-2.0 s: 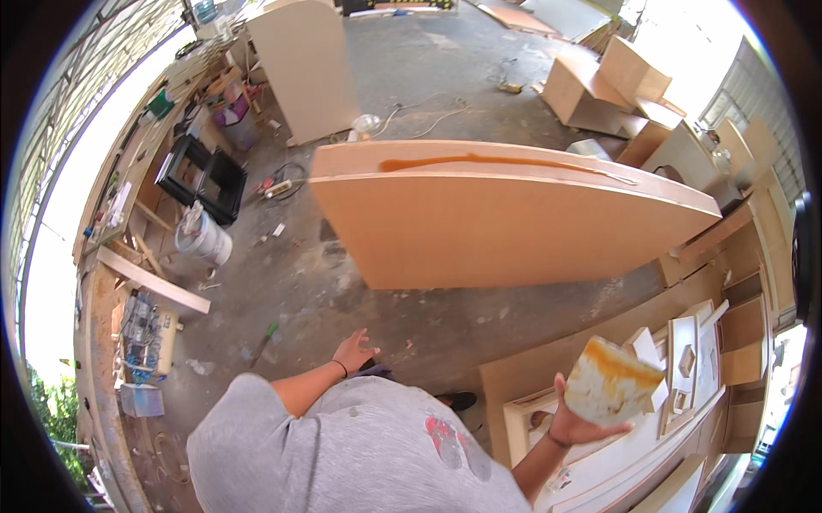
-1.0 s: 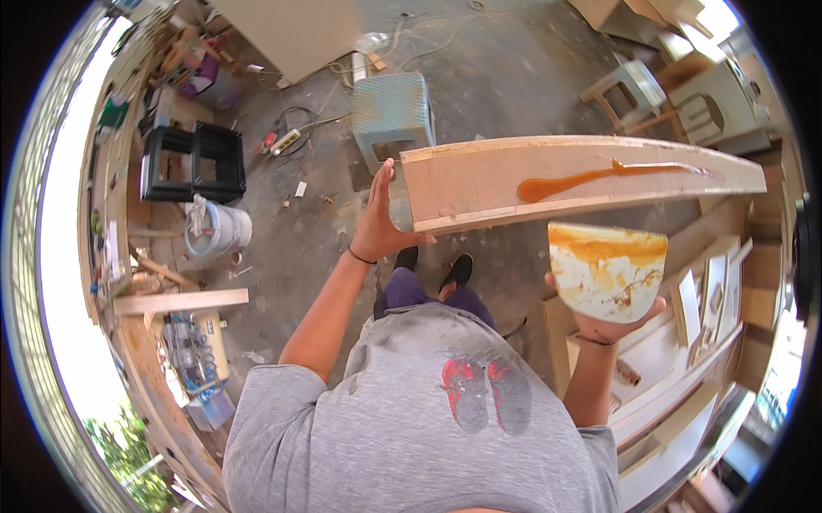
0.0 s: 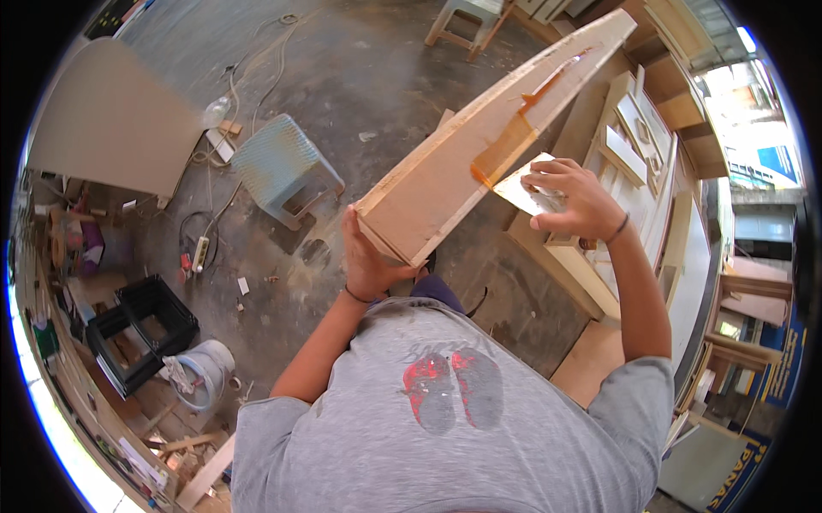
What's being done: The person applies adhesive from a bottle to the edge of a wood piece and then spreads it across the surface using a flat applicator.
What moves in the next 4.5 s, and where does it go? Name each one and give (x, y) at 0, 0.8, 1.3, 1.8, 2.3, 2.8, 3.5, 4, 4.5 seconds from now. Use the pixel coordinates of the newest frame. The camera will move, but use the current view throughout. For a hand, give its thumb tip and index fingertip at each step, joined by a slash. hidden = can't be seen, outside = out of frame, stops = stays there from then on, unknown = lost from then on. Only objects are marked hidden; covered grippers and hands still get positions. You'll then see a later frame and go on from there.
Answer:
white glue-stained flat applicator: (532, 186) (434, 209) (433, 210) (431, 208) (434, 212) (442, 220) (458, 229) (450, 209) (496, 225)
left hand: (419, 261)/(348, 205) (429, 260)/(359, 202) (431, 260)/(365, 205) (432, 262)/(365, 205) (432, 262)/(364, 204) (432, 264)/(364, 206) (430, 259)/(361, 202) (428, 261)/(358, 204) (421, 256)/(354, 201)
right hand: (533, 231)/(527, 188) (430, 260)/(424, 205) (426, 257)/(420, 206) (426, 255)/(420, 203) (430, 257)/(423, 206) (435, 264)/(428, 215) (455, 286)/(447, 234) (446, 261)/(442, 212) (496, 273)/(488, 223)

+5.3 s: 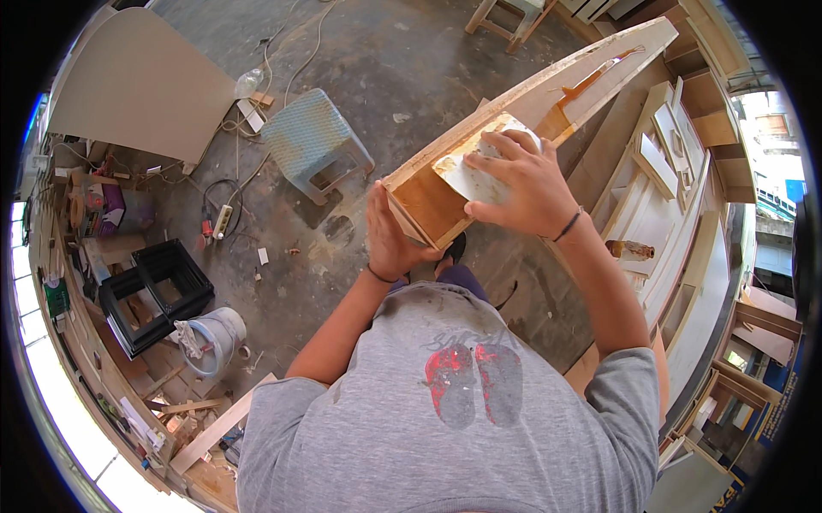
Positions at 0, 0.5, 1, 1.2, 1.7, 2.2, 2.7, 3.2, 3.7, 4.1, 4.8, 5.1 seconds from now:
white glue-stained flat applicator: (484, 160) (479, 161) (488, 170) (511, 204) (529, 136) (511, 140) (507, 136) (549, 182) (528, 115) (526, 116) (527, 118) (545, 143)
right hand: (479, 210)/(472, 162) (474, 206)/(469, 161) (481, 218)/(476, 173) (505, 256)/(500, 213) (519, 179)/(518, 135) (502, 185)/(497, 141) (499, 178)/(495, 138) (543, 224)/(537, 185) (518, 153)/(516, 116) (518, 155)/(513, 119) (521, 157)/(515, 122) (543, 183)/(535, 148)

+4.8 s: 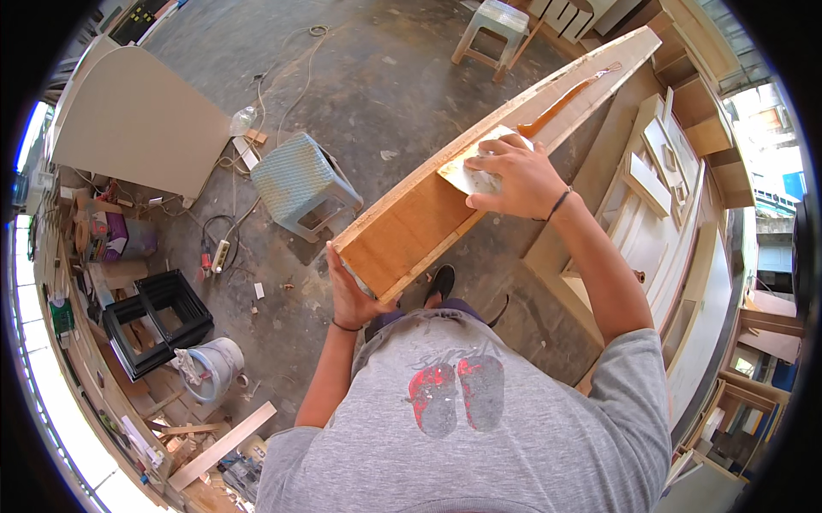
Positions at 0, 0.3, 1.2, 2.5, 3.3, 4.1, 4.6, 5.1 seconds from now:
white glue-stained flat applicator: (483, 163) (503, 187) (499, 146) (504, 143) (553, 198) (536, 125) (527, 120) (533, 126)
left hand: (398, 296)/(327, 243) (392, 297)/(323, 245) (387, 287)/(368, 271) (398, 294)/(370, 267) (392, 303)/(356, 276) (389, 287)/(360, 278) stops
right hand: (477, 204)/(472, 167) (501, 229)/(493, 192) (489, 185)/(486, 148) (502, 181)/(495, 148) (556, 229)/(545, 197) (533, 156)/(525, 126) (525, 151)/(518, 122) (534, 161)/(526, 133)

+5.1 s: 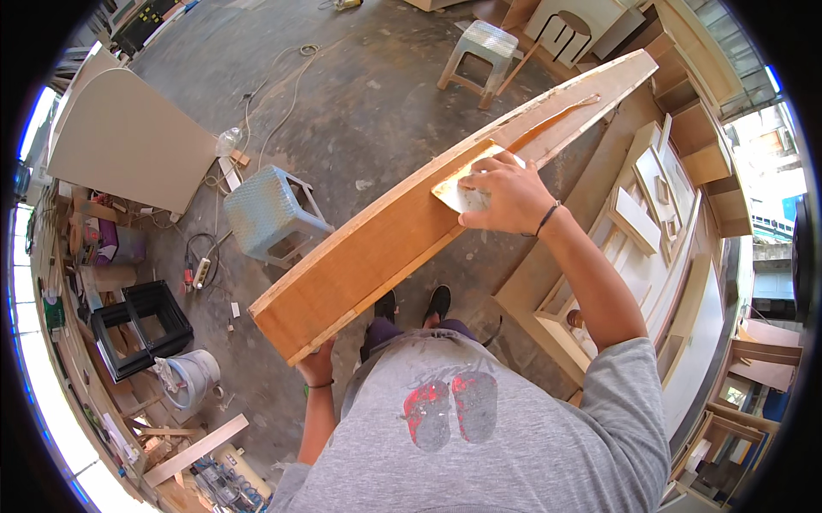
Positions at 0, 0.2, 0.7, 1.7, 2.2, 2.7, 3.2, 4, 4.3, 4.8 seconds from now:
white glue-stained flat applicator: (475, 181) (492, 205) (499, 224) (516, 161) (511, 154) (509, 155) (510, 154) (505, 153) (524, 183) (556, 148)
left hand: (333, 336)/(308, 324) (331, 335)/(306, 323) (325, 336)/(301, 325) (326, 339)/(306, 332) (324, 338)/(305, 332) (322, 341)/(304, 338) (318, 344)/(300, 339) (317, 345)/(299, 338) (315, 344)/(297, 338) (326, 336)/(297, 337)
right hand: (470, 222)/(468, 187) (486, 245)/(485, 211) (489, 268)/(488, 231) (511, 195)/(508, 161) (508, 186)/(504, 153) (506, 188)/(502, 155) (507, 189)/(503, 155) (502, 188)/(497, 155) (524, 222)/(516, 189) (554, 181)/(551, 151)

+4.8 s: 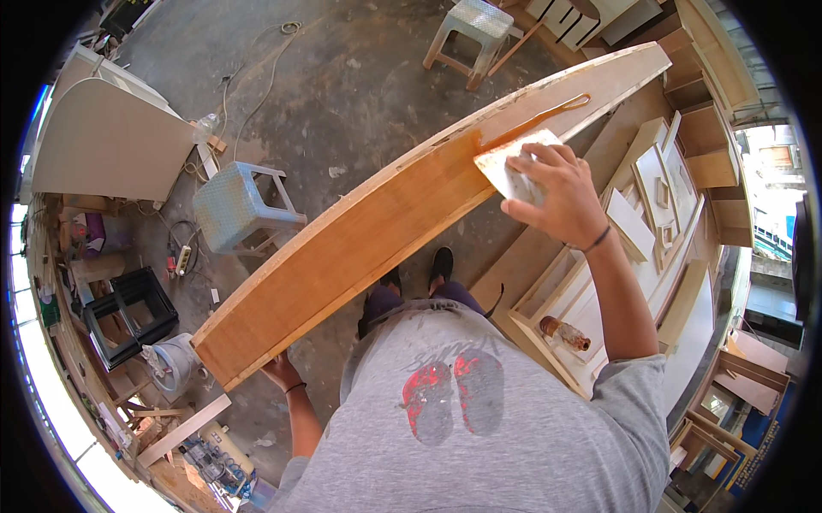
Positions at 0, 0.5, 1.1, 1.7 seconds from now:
white glue-stained flat applicator: (519, 168) (503, 154) (495, 142) (499, 151)
right hand: (508, 212)/(513, 171) (490, 191)/(491, 151) (486, 179)/(483, 142) (493, 188)/(490, 152)

